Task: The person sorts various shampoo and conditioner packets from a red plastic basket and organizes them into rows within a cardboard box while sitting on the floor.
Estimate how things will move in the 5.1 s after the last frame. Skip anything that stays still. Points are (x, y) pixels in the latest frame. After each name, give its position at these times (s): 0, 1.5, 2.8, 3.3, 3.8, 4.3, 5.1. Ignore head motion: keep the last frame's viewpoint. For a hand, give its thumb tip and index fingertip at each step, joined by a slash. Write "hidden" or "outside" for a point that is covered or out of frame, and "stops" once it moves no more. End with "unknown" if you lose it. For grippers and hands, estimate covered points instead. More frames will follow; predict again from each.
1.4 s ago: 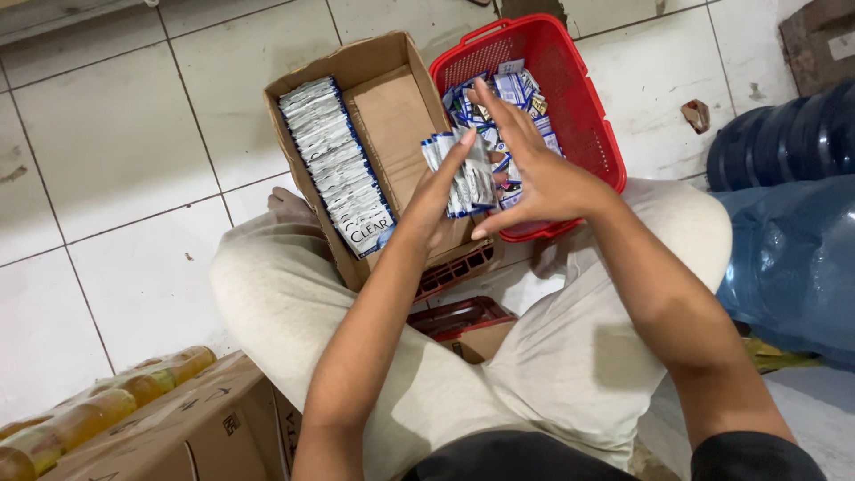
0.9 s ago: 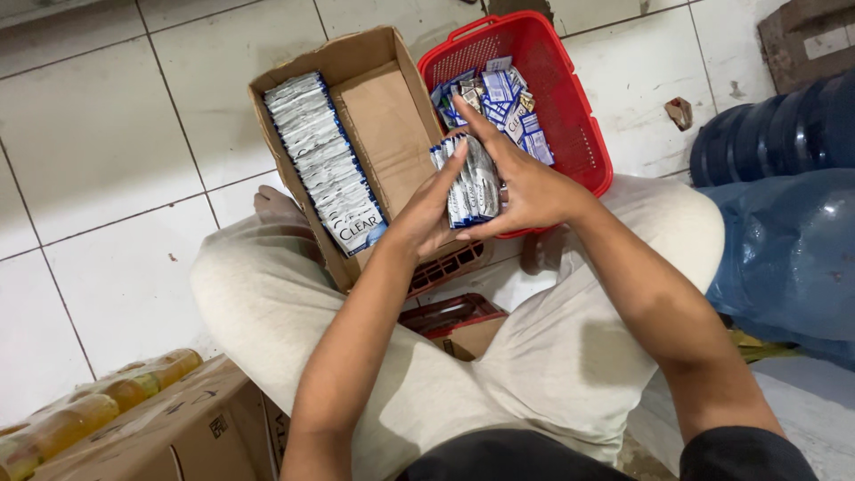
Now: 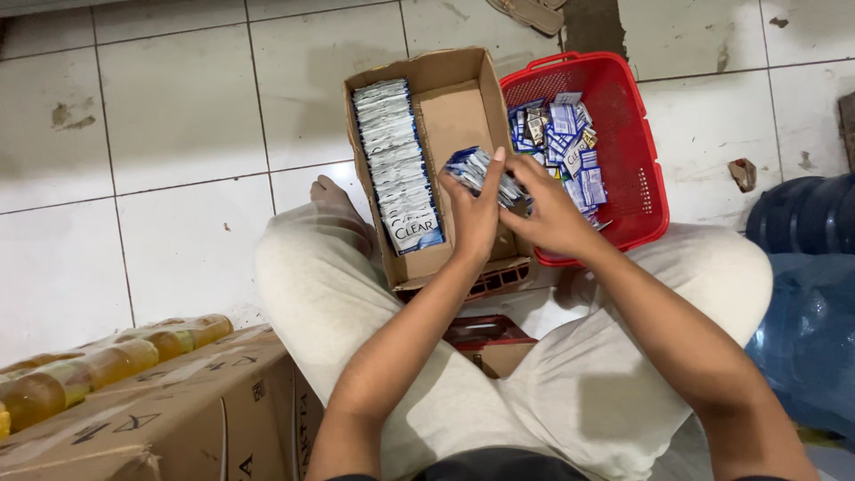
stack of Clear shampoo sachets: (486, 178) (395, 227) (404, 233) (420, 221) (433, 215) (426, 253) (426, 253)
left hand: (498, 158)/(462, 159) (381, 241)/(373, 187) (410, 236)/(400, 185) (406, 221)/(406, 182) (453, 219)/(443, 165) (567, 173)/(568, 151) (564, 168)/(561, 162)
right hand: (500, 213)/(500, 164) (409, 245)/(389, 210) (414, 240)/(424, 174) (427, 240)/(441, 172) (628, 159)/(663, 128) (577, 192)/(594, 167) (598, 170)/(605, 173)

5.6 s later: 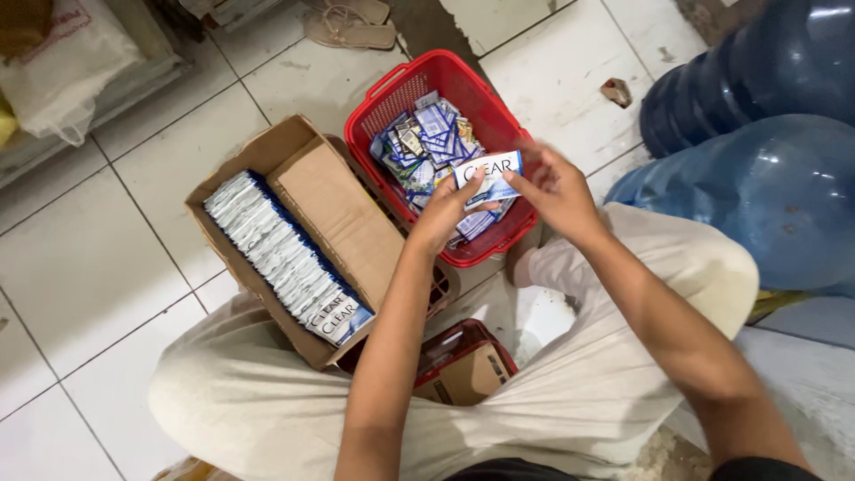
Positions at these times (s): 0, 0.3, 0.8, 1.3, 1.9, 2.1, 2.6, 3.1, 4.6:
small stack of Clear shampoo sachets: (488, 178) (477, 189) (418, 180) (383, 198) (389, 193) (388, 193) (413, 187) (399, 187) (396, 173)
left hand: (478, 172)/(490, 164) (462, 151)/(486, 164) (424, 159)/(430, 153) (380, 174)/(384, 169) (388, 167)/(395, 163) (383, 168)/(392, 162) (397, 155)/(421, 155) (400, 165)/(407, 160) (401, 152)/(389, 143)
right hand: (507, 177)/(513, 149) (494, 203)/(486, 187) (498, 175)/(494, 155) (456, 207)/(461, 171) (489, 230)/(476, 215) (476, 208)/(481, 195) (479, 137)/(481, 129) (466, 123)/(463, 107) (452, 157)/(448, 158)

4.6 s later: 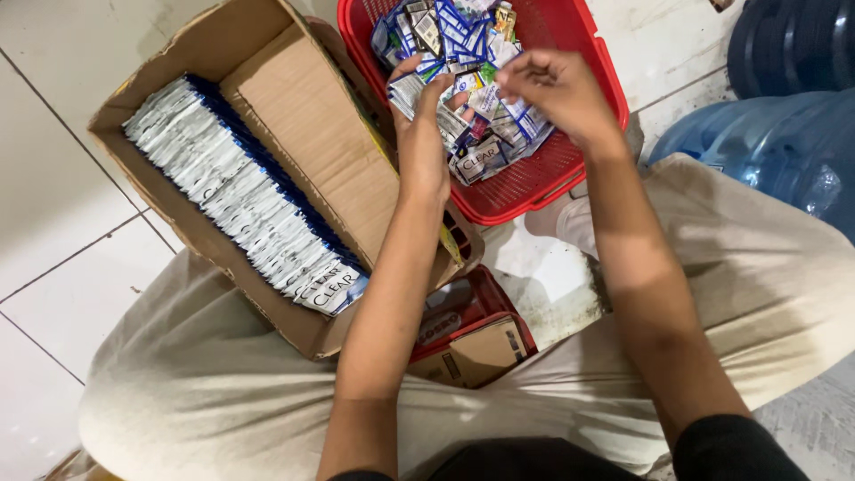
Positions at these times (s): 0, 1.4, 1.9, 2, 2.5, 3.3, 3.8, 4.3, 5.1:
small stack of Clear shampoo sachets: (427, 110) (475, 201) (430, 258) (421, 268) (348, 223) (338, 280) (329, 304) (338, 288) (347, 273)
left hand: (440, 81)/(419, 62) (472, 153)/(461, 91) (393, 195)/(444, 171) (382, 206)/(435, 173) (299, 198)/(302, 162) (282, 269)/(263, 203) (306, 269)/(253, 185) (319, 256)/(221, 195) (338, 250)/(256, 192)
right hand: (502, 89)/(496, 88) (474, 260)/(507, 161) (439, 324)/(427, 156) (427, 316)/(398, 184) (372, 263)/(348, 205) (351, 279)/(337, 252) (349, 306)/(329, 287) (357, 284)/(344, 210) (366, 265)/(357, 254)

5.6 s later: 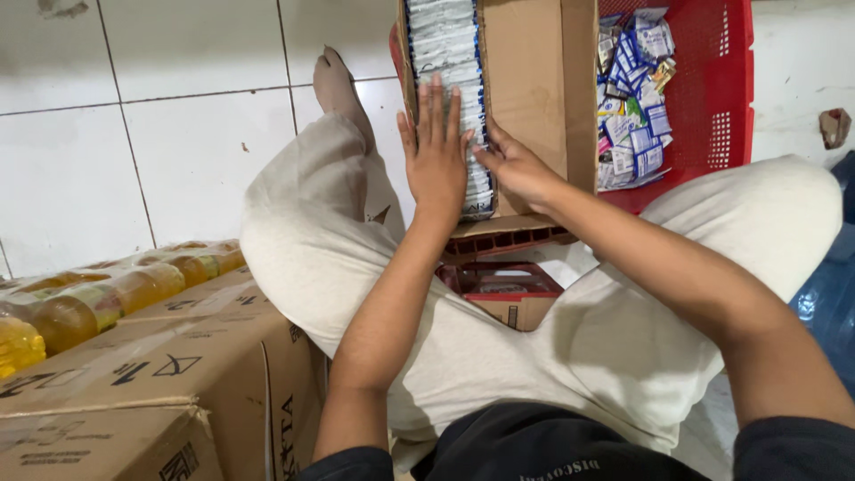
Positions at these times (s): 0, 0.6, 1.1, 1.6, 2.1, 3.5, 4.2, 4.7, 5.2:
left hand: (470, 128)/(454, 84) (456, 121)/(445, 79) (455, 122)/(441, 79) (454, 117)/(437, 71) (442, 117)/(432, 65) (648, 193)/(682, 151) (611, 191)/(625, 137) (615, 194)/(621, 143) (609, 190)/(614, 158)
right hand: (485, 146)/(491, 117) (457, 90)/(479, 54) (447, 50)/(491, 11) (445, 24)/outside (451, 95)/(456, 43) (656, 144)/(678, 113) (592, 142)/(574, 128) (689, 121)/(693, 82) (658, 124)/(666, 97)

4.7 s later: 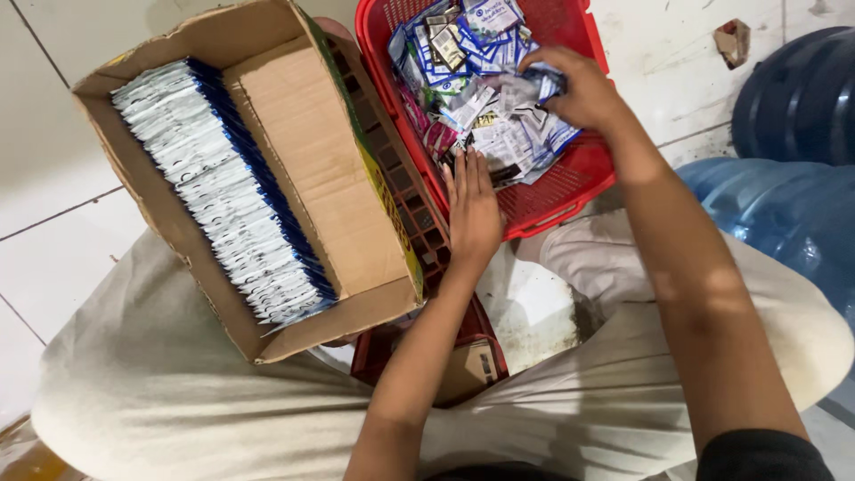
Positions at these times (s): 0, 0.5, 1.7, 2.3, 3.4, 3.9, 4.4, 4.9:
left hand: (492, 209)/(476, 155) (488, 204)/(482, 167) (484, 200)/(467, 145) (481, 195)/(458, 145) (484, 209)/(470, 152) (487, 210)/(471, 153) (486, 219)/(470, 163) (487, 217)/(467, 161)
right hand: (540, 106)/(523, 67) (518, 114)/(513, 83) (545, 125)/(539, 90) (547, 110)/(549, 75) (479, 152)/(464, 126) (513, 116)/(514, 96) (466, 87)/(466, 51) (499, 144)/(487, 126)

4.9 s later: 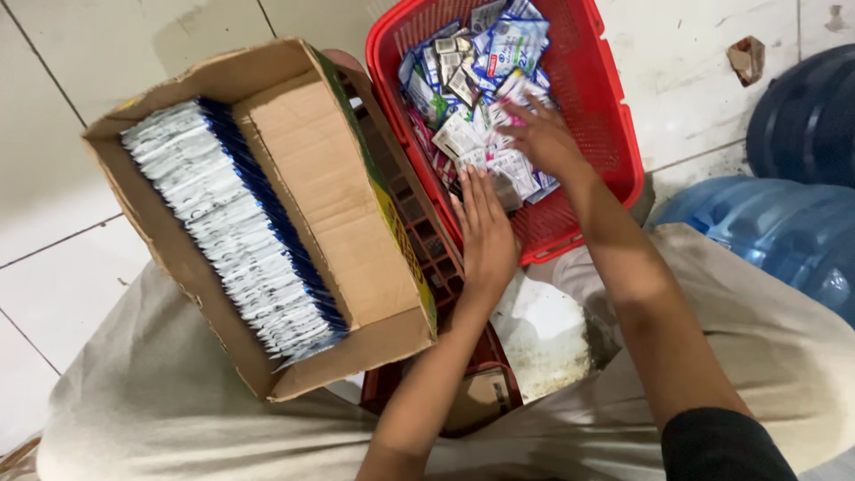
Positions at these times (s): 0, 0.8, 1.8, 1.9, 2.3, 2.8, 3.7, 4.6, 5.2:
bunch of blue and white Pantene sachets: hidden (506, 150) (544, 245) (533, 250) (539, 223) (531, 204) (543, 197) (432, 271) (414, 268)
left hand: (499, 231)/(478, 174) (504, 221)/(487, 179) (521, 210)/(561, 163) (527, 220)/(548, 161) (531, 211)/(526, 157) (506, 199)/(518, 159) (522, 191)/(526, 165) (419, 272)/(412, 214) (382, 257)/(383, 223)
right hand: (509, 150)/(497, 131) (509, 150)/(514, 131) (603, 269)/(592, 247) (569, 290)/(579, 260) (561, 231)/(572, 162) (658, 147)/(661, 128) (608, 172)/(614, 144) (596, 251)/(582, 214) (451, 286)/(445, 243)

